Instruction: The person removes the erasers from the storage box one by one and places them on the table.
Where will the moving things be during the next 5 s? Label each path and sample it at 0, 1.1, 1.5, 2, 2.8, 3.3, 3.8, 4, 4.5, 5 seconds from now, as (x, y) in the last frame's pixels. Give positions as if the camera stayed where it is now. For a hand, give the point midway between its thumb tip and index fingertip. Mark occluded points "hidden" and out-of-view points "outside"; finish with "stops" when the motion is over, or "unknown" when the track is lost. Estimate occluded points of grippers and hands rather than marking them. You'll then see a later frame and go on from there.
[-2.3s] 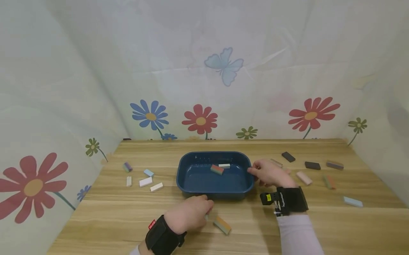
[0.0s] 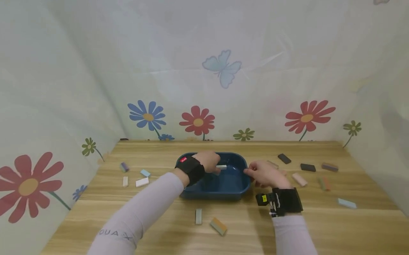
red and green eraser: hidden hidden hidden (200, 163) (160, 174) (165, 175) (167, 178) (169, 180) hidden hidden
left hand: (220, 168) (221, 168) (222, 163) (205, 167) (166, 175) (170, 174) (171, 177) (172, 175) (173, 168) (182, 164)

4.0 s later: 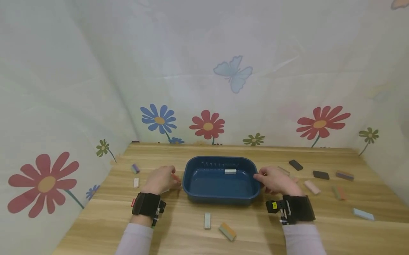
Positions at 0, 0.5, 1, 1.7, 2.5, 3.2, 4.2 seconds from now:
small white eraser: (230, 171) (230, 171) (230, 171) (230, 171) (226, 168) (223, 165) (167, 163)
left hand: (182, 177) (183, 170) (192, 167) (232, 167) (238, 174) (229, 163) (173, 161)

